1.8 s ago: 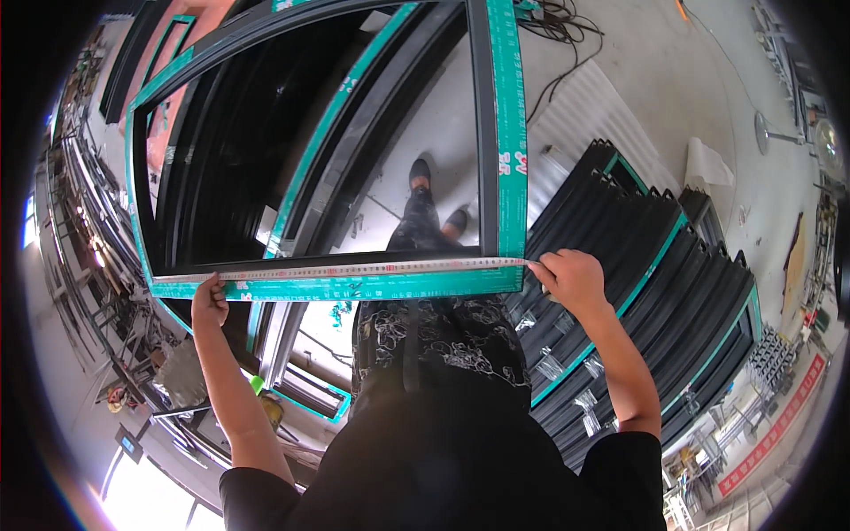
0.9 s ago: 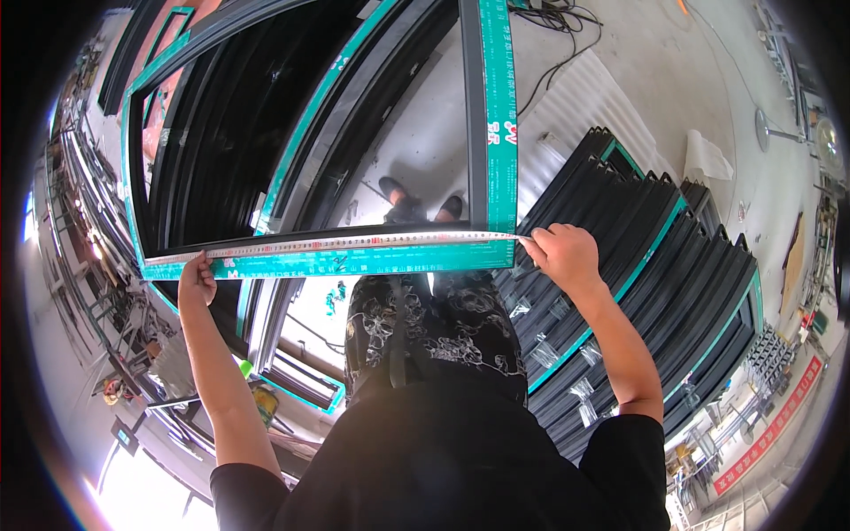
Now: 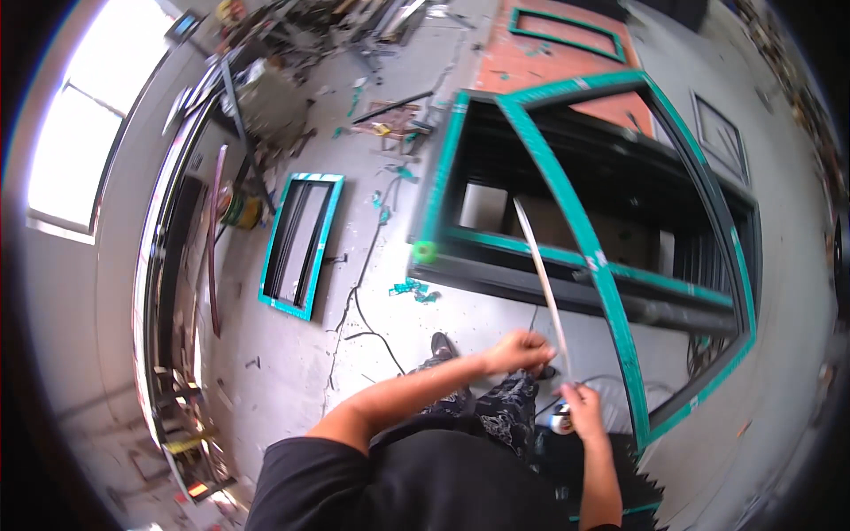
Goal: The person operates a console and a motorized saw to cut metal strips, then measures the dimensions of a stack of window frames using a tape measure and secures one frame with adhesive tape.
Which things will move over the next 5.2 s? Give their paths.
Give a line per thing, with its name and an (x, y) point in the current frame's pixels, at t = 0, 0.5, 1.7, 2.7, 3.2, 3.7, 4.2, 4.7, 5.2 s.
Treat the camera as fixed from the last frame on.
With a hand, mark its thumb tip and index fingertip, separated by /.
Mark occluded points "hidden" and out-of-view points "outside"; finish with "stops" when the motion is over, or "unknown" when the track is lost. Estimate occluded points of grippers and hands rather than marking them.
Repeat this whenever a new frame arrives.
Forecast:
tape measure: (563, 419) (374, 333) (364, 145) (298, 42) (332, 1) (350, 44) (370, 67) (377, 76) (383, 103)
left hand: (554, 355)/(545, 365) (258, 305)/(267, 308) (263, 221)/(264, 223) (296, 34)/(302, 36) (292, 34)/(295, 34) (346, 44)/(346, 46) (358, 63)/(359, 66) (361, 70)/(361, 72) (347, 66)/(346, 68)
right hand: (564, 388)/(557, 398) (361, 304)/(360, 323) (361, 131)/(368, 140) (297, 40)/(299, 46) (345, 24)/(348, 28) (351, 42)/(351, 48) (373, 71)/(373, 76) (379, 82)/(379, 87) (385, 101)/(384, 105)

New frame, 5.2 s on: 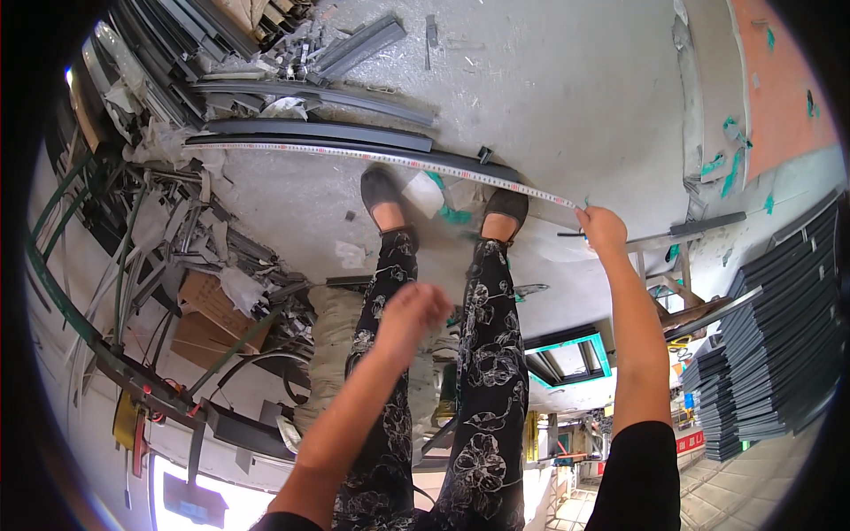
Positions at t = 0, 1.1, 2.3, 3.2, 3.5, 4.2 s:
tape measure: (588, 231) (563, 244) (402, 413) outside outside outside
long dark grey metal strip: (356, 147) (356, 147) (330, 183) (122, 386) (80, 407) hidden
left hand: (429, 288)/(441, 293) (466, 313)/(470, 315) (427, 203)/(425, 202) (220, 486)/(233, 485) (198, 495)/(198, 485) (190, 494)/(182, 491)
right hand: (577, 212)/(587, 225) (542, 224)/(550, 229) (398, 401)/(401, 392) outside outside outside/(151, 527)

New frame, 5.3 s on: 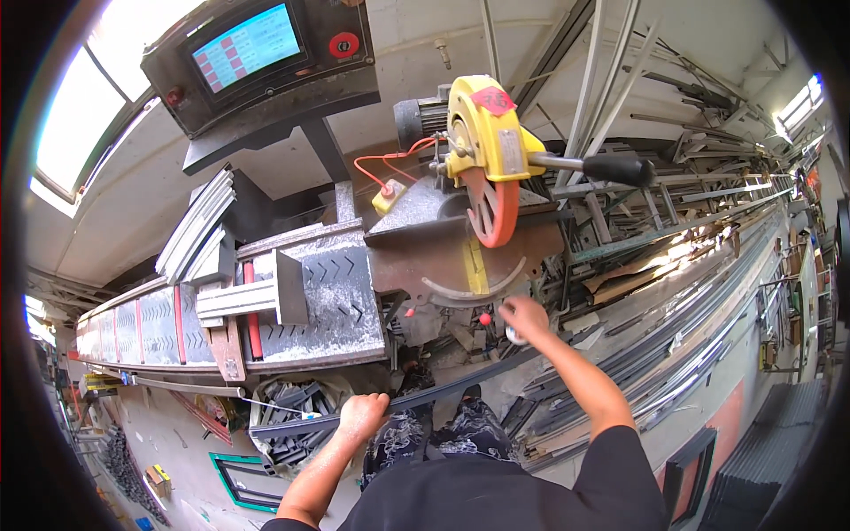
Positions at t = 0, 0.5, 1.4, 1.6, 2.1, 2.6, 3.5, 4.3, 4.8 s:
tape measure: (517, 332) (537, 365) (563, 410) (525, 391) (478, 386) (359, 345) (345, 340) stops
long dark grey metal strip: (445, 390) (435, 355) (487, 267) (472, 253) (386, 234) (313, 223) (302, 227) stops
left hand: (389, 419)/(379, 408) (370, 411)/(361, 400) (456, 320)/(448, 307) (463, 288)/(456, 277) (393, 271)/(385, 263) (325, 270)/(320, 258) (298, 273)/(275, 269) stops
right hand: (498, 314)/(506, 308) (478, 237)/(482, 226) (570, 388)/(574, 395) (524, 368)/(528, 368) (468, 366)/(475, 370) (365, 343)/(368, 334) (317, 82)/(297, 49) (268, 83)/(242, 58) (263, 88)/(238, 71)

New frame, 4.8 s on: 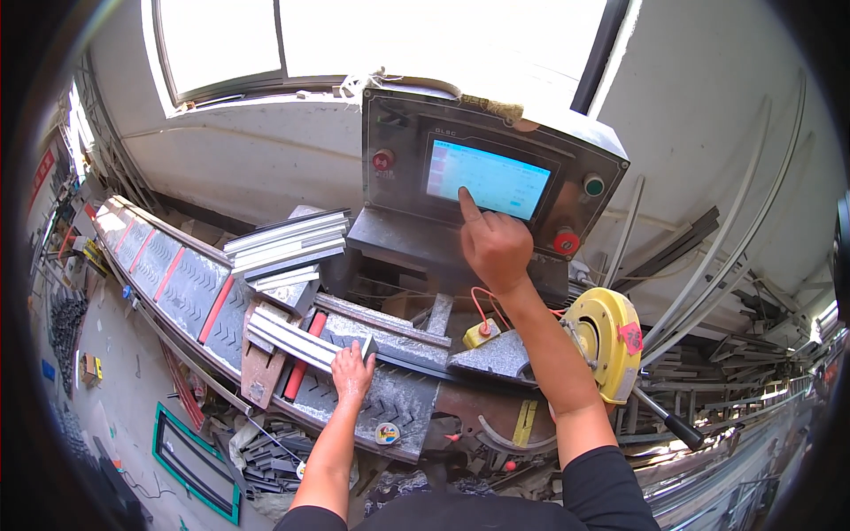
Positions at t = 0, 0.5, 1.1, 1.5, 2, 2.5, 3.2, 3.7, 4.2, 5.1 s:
long dark grey metal strip: (458, 378) (458, 378) (458, 378) (458, 378) (458, 378) (458, 365) (422, 350) (397, 340) (383, 337) (452, 354)
left hand: (372, 357)/(353, 343) (371, 356)/(353, 343) (372, 357)/(353, 345) (371, 357)/(354, 345) (369, 356)/(352, 345) (449, 387)/(446, 369) (393, 360)/(394, 355) (357, 345)/(356, 343) (373, 361)/(370, 354) (414, 373)/(414, 363)
right hand: (473, 220)/(463, 189) (474, 221)/(464, 194) (501, 236)/(487, 208) (517, 239)/(504, 211) (521, 242)/(515, 224) (530, 235)/(519, 222) (535, 234)/(522, 222) (540, 236)/(526, 223) (542, 235)/(530, 222) (523, 233)/(517, 224)

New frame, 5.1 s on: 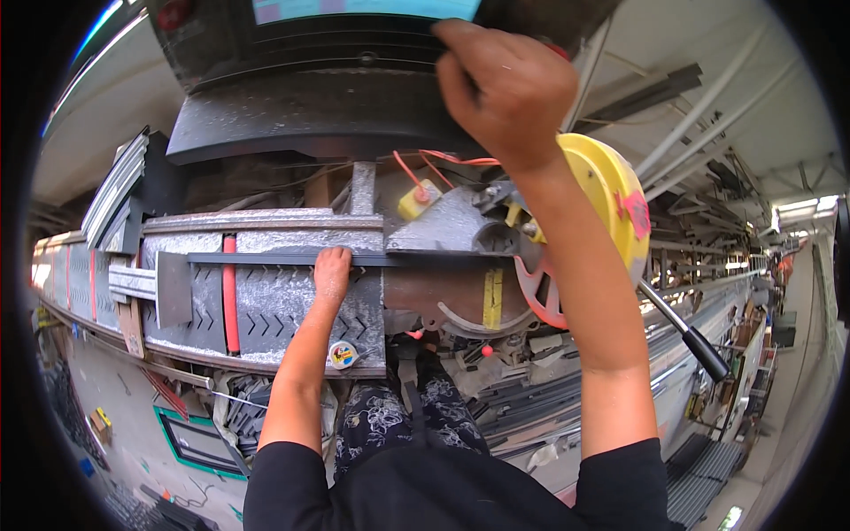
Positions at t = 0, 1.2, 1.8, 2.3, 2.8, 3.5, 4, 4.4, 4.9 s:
long dark grey metal strip: (379, 260) (390, 268) (430, 272) (449, 282) (442, 283) (438, 278) (438, 277) (434, 271) (418, 276)
yellow saw head with lever handle: (604, 212) (552, 261) (520, 259) (516, 259) (508, 252) (509, 254) (509, 254) (513, 248) (637, 262)
left hand: (350, 268)/(347, 257) (379, 267)/(372, 255) (368, 263)/(361, 253) (368, 260)/(359, 251) (365, 256)/(351, 243) (365, 258)/(357, 250) (365, 257)/(357, 248) (364, 258)/(357, 247) (373, 268)/(365, 259)
right hand: (456, 49)/(444, 34) (572, 411)/(582, 389) (532, 405)/(544, 405) (530, 402)/(538, 400) (521, 398)/(529, 394) (517, 393)/(525, 390) (512, 391)/(521, 387) (509, 388)/(517, 384) (654, 369)/(665, 323)

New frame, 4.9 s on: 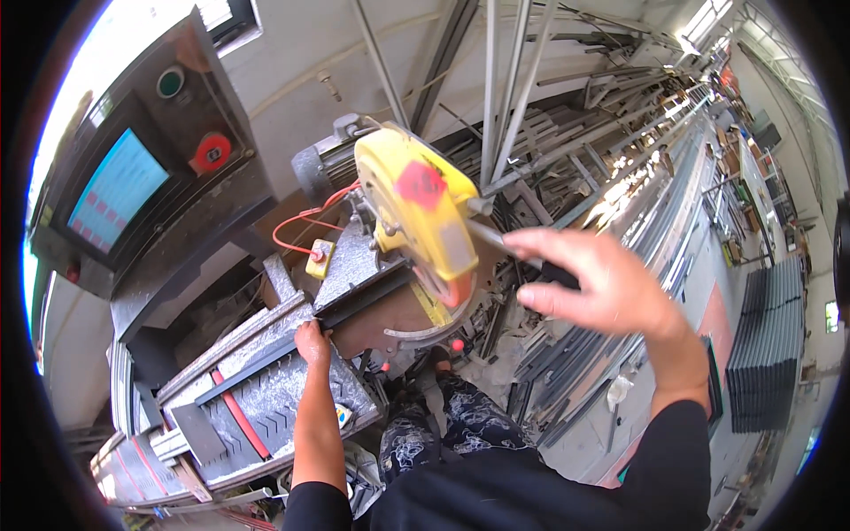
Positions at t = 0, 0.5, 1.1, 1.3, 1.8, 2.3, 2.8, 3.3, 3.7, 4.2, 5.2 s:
long dark grey metal strip: (313, 327) (331, 377) (327, 377) (327, 377) (336, 372) (333, 402) (331, 405) (321, 407) (325, 385) (306, 336) (307, 330)
yellow saw head with lever handle: (416, 206) (406, 190) (406, 190) (406, 190) (406, 190) (406, 190) (406, 190) (406, 190) (406, 190) (406, 190) (428, 225)
long dark grey metal strip: hidden hidden hidden hidden hidden hidden hidden hidden (323, 414) (331, 406) (347, 402)
left hand: (329, 333)/(317, 330) (354, 378)/(344, 365) (355, 378)/(344, 364) (355, 378)/(344, 364) (371, 370)/(357, 361) (377, 400)/(371, 384) (359, 402)/(351, 390) (333, 410)/(322, 397) (340, 389)/(329, 377) (317, 342)/(309, 333) (330, 326)/(320, 324)
right hand: (520, 292)/(511, 234) (477, 248)/(477, 243) (471, 309)/(483, 300) (506, 337)/(518, 323) (411, 346)/(391, 328) (434, 370)/(419, 356) (405, 378)/(391, 362) (378, 378)/(364, 367) (393, 343)/(379, 331) (419, 351)/(413, 339) (561, 338)/(555, 287)

